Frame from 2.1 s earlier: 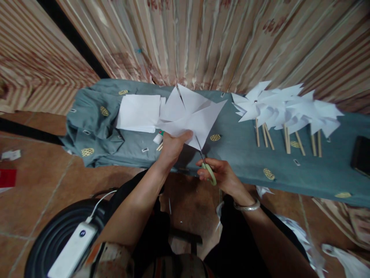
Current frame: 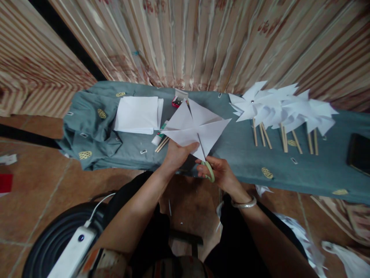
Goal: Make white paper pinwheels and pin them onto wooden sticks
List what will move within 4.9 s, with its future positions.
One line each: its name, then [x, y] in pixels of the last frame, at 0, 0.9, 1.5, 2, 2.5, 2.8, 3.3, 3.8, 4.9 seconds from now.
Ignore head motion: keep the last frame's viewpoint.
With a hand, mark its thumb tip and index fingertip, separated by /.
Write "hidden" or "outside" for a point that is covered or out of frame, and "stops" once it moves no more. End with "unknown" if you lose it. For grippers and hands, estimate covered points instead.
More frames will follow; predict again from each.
white paper square with diagonal cuts: [195, 127] [197, 130] [191, 127] [190, 125] [207, 136] [209, 137] [209, 140] [207, 139] [206, 138]
green-handled scissors: [206, 161] [206, 161] [207, 166] [241, 158] [257, 146] [258, 145] [258, 143] [257, 143] [250, 146]
left hand: [199, 143]/[194, 137] [200, 145]/[195, 140] [197, 140]/[190, 131] [198, 139]/[190, 130] [212, 148]/[207, 141] [215, 150]/[208, 144] [198, 146]/[205, 138] [208, 154]/[214, 149] [208, 154]/[214, 149]
right hand: [195, 168]/[195, 165] [195, 166]/[199, 170] [195, 173]/[195, 170] [229, 162]/[233, 152] [251, 153]/[256, 150] [251, 152]/[256, 149] [253, 151]/[257, 146] [254, 153]/[254, 148] [248, 154]/[253, 151]

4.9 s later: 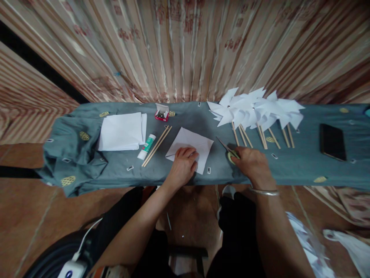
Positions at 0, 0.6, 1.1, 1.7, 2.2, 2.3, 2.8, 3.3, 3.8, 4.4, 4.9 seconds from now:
left hand: [195, 162]/[200, 157] [195, 163]/[199, 156] [195, 163]/[199, 157] [196, 163]/[200, 156] [196, 163]/[200, 156] [196, 163]/[200, 156] [191, 168]/[190, 154] [182, 172]/[180, 156] [191, 165]/[194, 156] stops
right hand: [233, 156]/[237, 153] [233, 157]/[237, 156] [225, 149]/[226, 145] [204, 153]/[199, 146] [216, 146]/[213, 139] [212, 147]/[209, 139] [201, 156]/[196, 146] [196, 155]/[195, 146] [199, 156]/[196, 145] [202, 162]/[193, 157] [203, 168]/[196, 166]

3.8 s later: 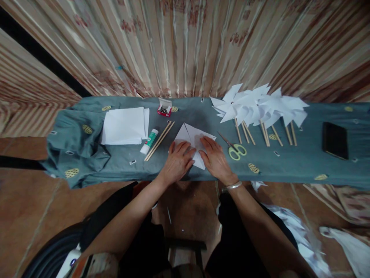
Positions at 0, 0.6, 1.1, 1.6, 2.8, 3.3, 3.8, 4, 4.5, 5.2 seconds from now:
green and white glue stick: [151, 139] [151, 139] [151, 139] [151, 139] [151, 139] [151, 139] [150, 140] [151, 140] [184, 150] [211, 137]
translucent white glue cap: [145, 149] [145, 149] [145, 149] [145, 149] [145, 149] [145, 149] [154, 154] [159, 156] [174, 164] [168, 150]
left hand: [193, 160]/[196, 151] [193, 161]/[196, 151] [194, 161]/[196, 151] [194, 161]/[197, 150] [187, 157]/[191, 145] [186, 164]/[193, 151] [145, 147]/[143, 143] [147, 148]/[145, 147] [179, 159]/[181, 158] [171, 152]/[173, 145]
right hand: [201, 151]/[198, 140] [204, 157]/[195, 152] [205, 163]/[198, 161] [207, 171]/[201, 170] [202, 159]/[193, 149] [195, 156]/[189, 144] [189, 154]/[185, 143] [189, 154]/[185, 143] [183, 157]/[179, 150] [204, 136]/[205, 140]

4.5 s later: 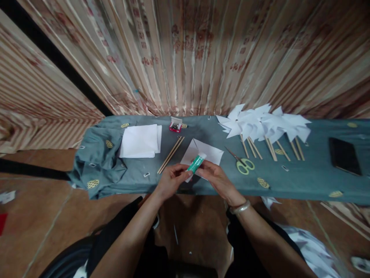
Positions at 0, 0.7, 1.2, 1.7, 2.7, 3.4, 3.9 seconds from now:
green and white glue stick: [197, 163] [220, 152] [219, 149] [218, 148] [213, 149] [209, 151] [208, 153]
translucent white glue cap: [188, 176] [180, 163] [180, 155] [176, 153] [168, 149] stops
left hand: [194, 171]/[194, 171] [183, 164]/[185, 158] [182, 156]/[183, 150] [177, 152]/[179, 145] [208, 176]/[207, 165] stops
right hand: [197, 170]/[192, 163] [215, 151]/[216, 154] [213, 147]/[213, 149] [212, 147]/[214, 150] [204, 152]/[208, 153] [202, 154]/[204, 151] [202, 157]/[202, 153]

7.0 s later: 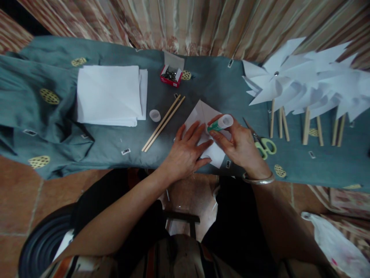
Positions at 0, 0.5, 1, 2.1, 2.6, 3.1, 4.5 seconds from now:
green and white glue stick: [219, 124] [225, 123] [249, 116] [223, 122] [214, 129] [205, 135] [163, 106]
translucent white glue cap: [155, 115] [155, 115] [155, 115] [190, 129] [193, 132] [186, 139] [148, 116]
left hand: [211, 161]/[212, 142] [211, 161]/[211, 142] [202, 149]/[205, 126] [191, 135]/[193, 125] [195, 138]/[196, 126] [193, 142]/[193, 131] [206, 154]/[206, 153]
right hand: [210, 132]/[210, 125] [215, 130]/[214, 125] [247, 116]/[237, 116] [226, 124]/[222, 119] [214, 133]/[214, 125] [208, 140]/[209, 129] [220, 152]/[216, 148]

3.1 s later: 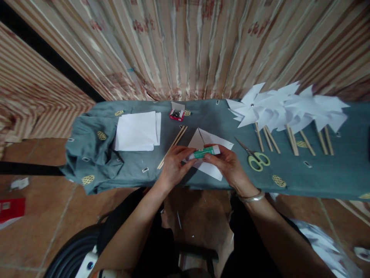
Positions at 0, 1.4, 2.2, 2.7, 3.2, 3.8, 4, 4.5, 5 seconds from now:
green and white glue stick: [205, 152] [173, 135] stops
translucent white glue cap: [190, 156] [163, 142] stops
left hand: [195, 158]/[196, 150] [208, 168]/[209, 168] [206, 168]/[210, 164] [206, 167]/[209, 163] [206, 166]/[209, 163] [206, 166]/[208, 163] [206, 167]/[208, 163] [205, 167]/[208, 163] [190, 160]/[198, 156]
right hand: [205, 155]/[206, 148] [219, 166]/[216, 162] [212, 158]/[210, 158] [212, 157]/[210, 158] [212, 158]/[209, 158] [213, 160]/[203, 154] [214, 161]/[202, 155] [224, 148]/[220, 136] [227, 154]/[226, 146]

